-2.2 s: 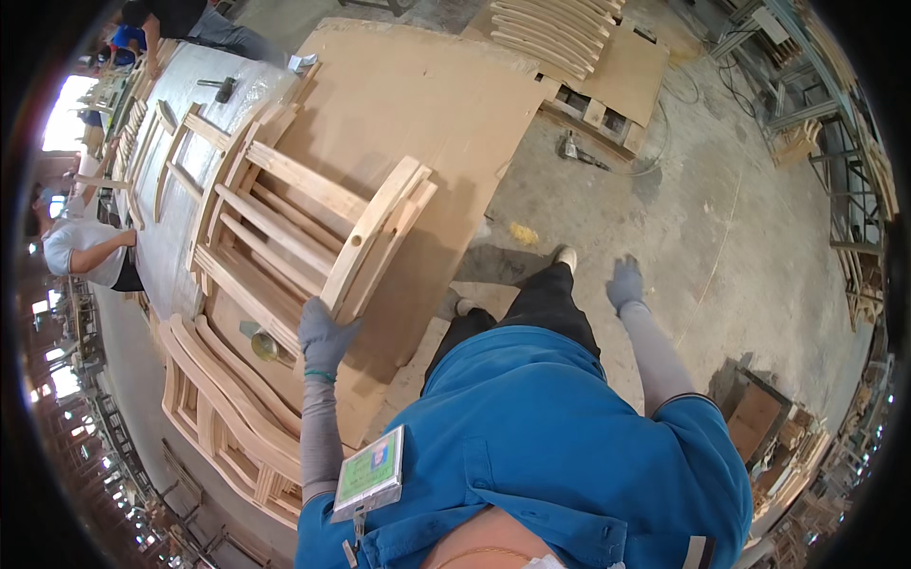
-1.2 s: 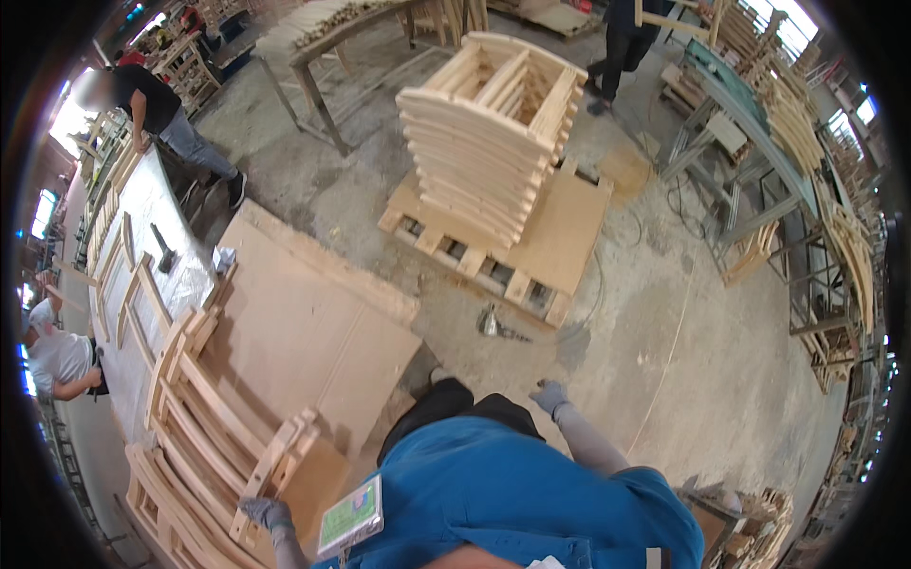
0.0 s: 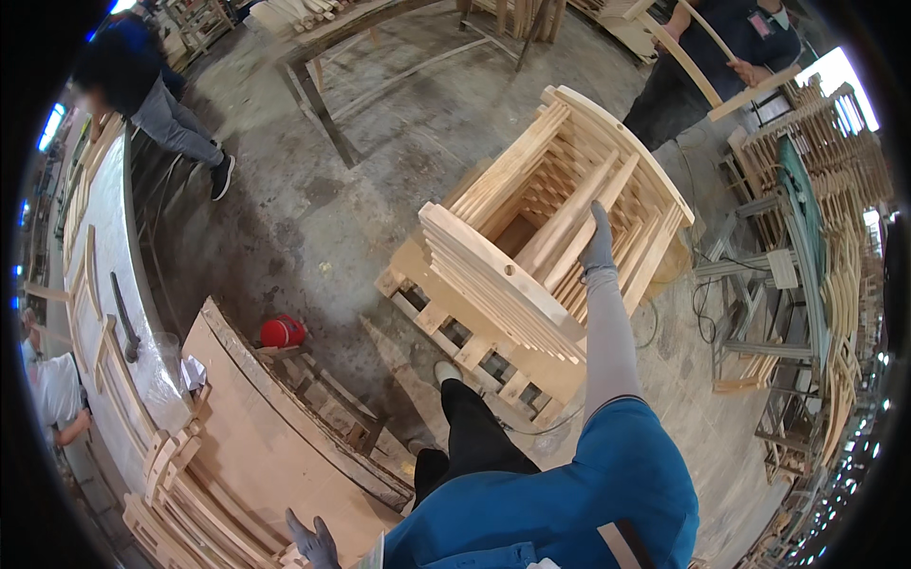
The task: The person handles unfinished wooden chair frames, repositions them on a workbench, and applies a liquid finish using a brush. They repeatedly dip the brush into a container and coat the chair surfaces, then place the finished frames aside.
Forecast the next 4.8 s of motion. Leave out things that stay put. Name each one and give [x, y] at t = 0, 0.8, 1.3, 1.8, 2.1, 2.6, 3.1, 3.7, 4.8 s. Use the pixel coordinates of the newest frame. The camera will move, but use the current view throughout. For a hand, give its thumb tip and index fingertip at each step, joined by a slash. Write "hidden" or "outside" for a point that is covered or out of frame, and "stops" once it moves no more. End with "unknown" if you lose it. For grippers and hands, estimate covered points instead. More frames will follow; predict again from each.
pair of small wooden chair frames: [565, 216] [486, 300] [233, 550] [215, 566] [211, 553] [210, 553] [203, 557] [206, 566] [198, 549]
left hand: [319, 518]/[286, 509] [348, 519]/[298, 481] outside outside outside outside outside outside/[208, 562] [246, 533]/[209, 526]
right hand: [597, 203]/[587, 196] [515, 351]/[497, 308] [224, 565]/[212, 534] [192, 565]/[194, 553] [190, 555]/[195, 538] [214, 560]/[199, 534] [238, 566]/[229, 543] [247, 566]/[235, 534] [552, 260]/[567, 258]

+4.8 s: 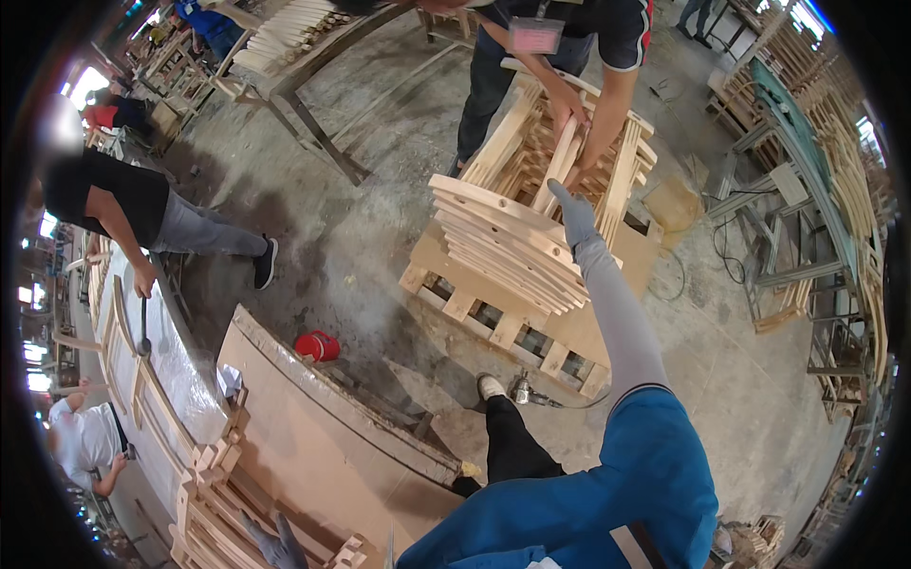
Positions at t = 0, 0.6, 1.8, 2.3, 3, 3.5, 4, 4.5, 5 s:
bundle of small wooden chair frames: [558, 159] [558, 159] [448, 165] [468, 212] [347, 301] outside [225, 562] [210, 543] [218, 542]
left hand: [280, 517]/[243, 516] [273, 465]/[234, 453] [281, 255]/[293, 236] [284, 338]/[292, 318] [268, 525]/[262, 502] outside outside outside outside
right hand: [552, 186]/[570, 192] [587, 138]/[591, 131] [597, 156]/[577, 158] [581, 155]/[570, 160] [330, 278]/[338, 264] [185, 548]/[188, 523] [197, 526]/[203, 509] [190, 499]/[192, 481] [209, 511]/[213, 494]

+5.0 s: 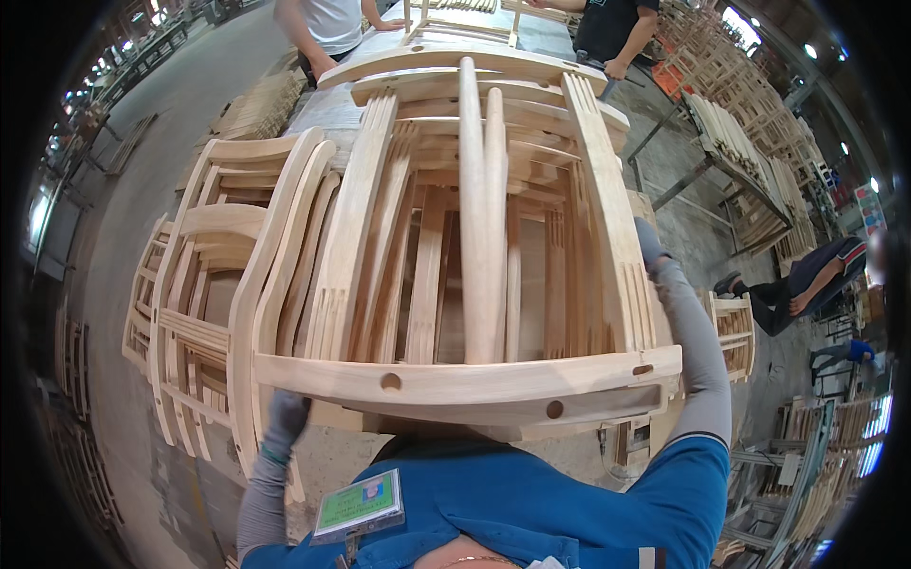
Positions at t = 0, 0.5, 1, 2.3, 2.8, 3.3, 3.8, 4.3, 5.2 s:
bundle of small wooden chair frames: [477, 228] [478, 234] [480, 243] [493, 243] [487, 235] [487, 227] [501, 284] [506, 262] [501, 257]
left hand: [307, 385]/[306, 370] [322, 274]/[336, 262] [325, 328]/[329, 289] [254, 330]/[303, 322] [374, 233]/[379, 235] [378, 243]/[378, 239] [395, 291]/[394, 277] [399, 275]/[399, 272] [417, 391]/[410, 322]
right hand: [614, 227]/[617, 227] [652, 360]/[636, 343] [653, 388]/[645, 361] [665, 380]/[636, 374] [612, 255]/[606, 233] [611, 262]/[620, 230] [616, 312]/[625, 282] [635, 280]/[608, 279] [598, 297]/[627, 245]

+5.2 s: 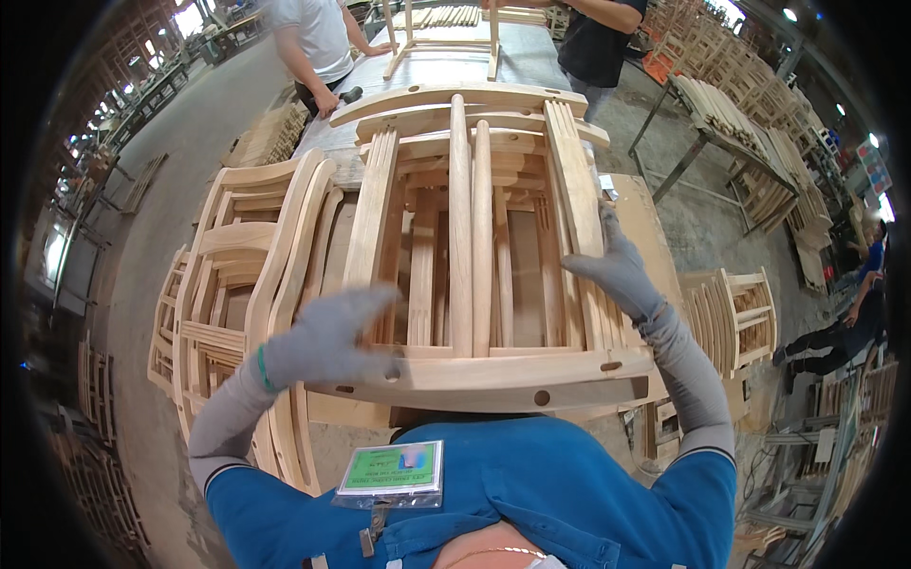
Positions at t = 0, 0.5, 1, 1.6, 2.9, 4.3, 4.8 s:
stack of small wooden chair frames: [463, 284] [463, 284] [452, 318] [462, 277] [494, 291] [488, 325] [489, 290]
pair of small wooden chair frames: [470, 259] [470, 259] [455, 291] [467, 252] [493, 263] [480, 296] [485, 263]
bundle of small wooden chair frames: [470, 235] [465, 239] [470, 254] [476, 237] [497, 231] [465, 239] [458, 224]
left hand: [395, 362]/[385, 299] [347, 364]/[331, 334] [321, 304]/[341, 288] [360, 253]/[379, 246] [340, 262]/[367, 254] [312, 363]/[293, 342] [354, 432]/[343, 423]
right hand: [568, 258]/[595, 206] [587, 260]/[597, 212] [652, 298]/[619, 291] [618, 223]/[582, 229] [643, 245]/[618, 245] [671, 330]/[651, 314] [520, 444]/[515, 438]

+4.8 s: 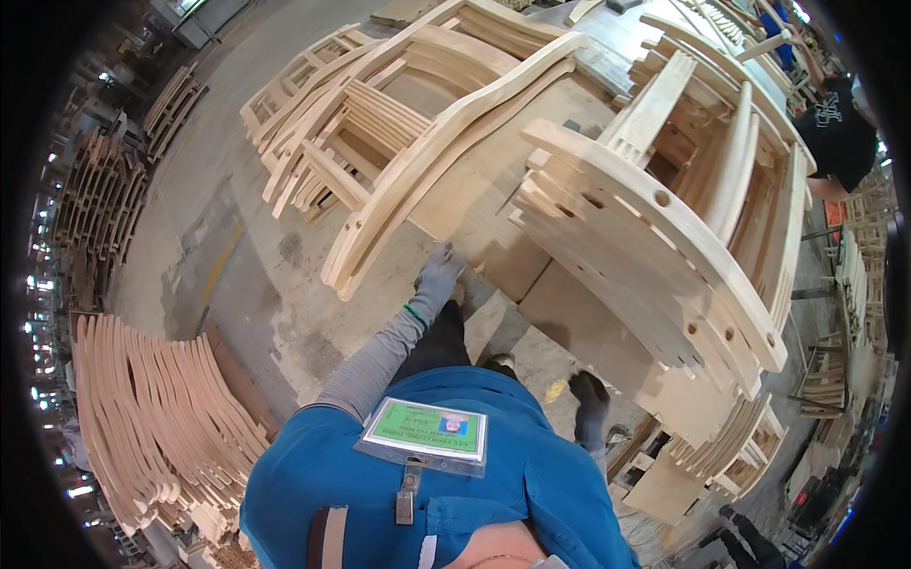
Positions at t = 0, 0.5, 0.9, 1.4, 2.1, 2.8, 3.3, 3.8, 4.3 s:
small metal can: [558, 161] [558, 161] [567, 172] [570, 182] [521, 177] [555, 156] stops
thin stick brush: hidden [527, 184] [514, 191] [477, 225] [473, 319] [519, 178] [519, 198] stops
left hand: [464, 254]/[451, 241] [483, 143]/[483, 144] [571, 127]/[563, 117] [568, 151]/[564, 152] [510, 144]/[511, 138] [558, 120]/[563, 112] [318, 222]/[314, 198] [289, 376]/[280, 368] [243, 341]/[242, 342]
right hand: [586, 379]/[583, 371] [483, 209]/[516, 193] [481, 209]/[500, 203] [466, 249]/[468, 236] [461, 341]/[465, 326] [485, 217]/[499, 191] [491, 257]/[499, 235] [495, 346]/[503, 334] [397, 348]/[413, 353]

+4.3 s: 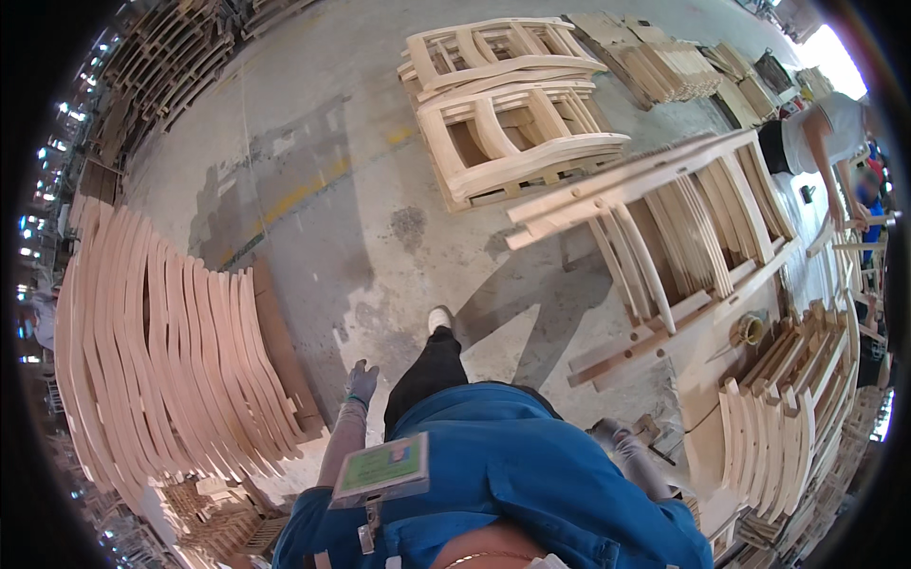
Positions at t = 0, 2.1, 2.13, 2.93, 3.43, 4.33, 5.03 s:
long wooden chair back frame: [498, 48] [498, 66] [501, 64] [458, 68] [473, 46] [710, 184] [705, 141]
left hand: [381, 365]/[367, 358] [507, 84]/[501, 78] [504, 87]/[499, 81] [391, 94]/[389, 100] [396, 85]/[402, 89] [695, 119]/[714, 120] [636, 79]/[638, 54]
right hand: [584, 433]/[592, 440] [453, 180]/[444, 186] [455, 172]/[446, 177] [482, 75]/[488, 80] [530, 50]/[543, 56] [653, 258]/[640, 256] [678, 201]/[658, 202]

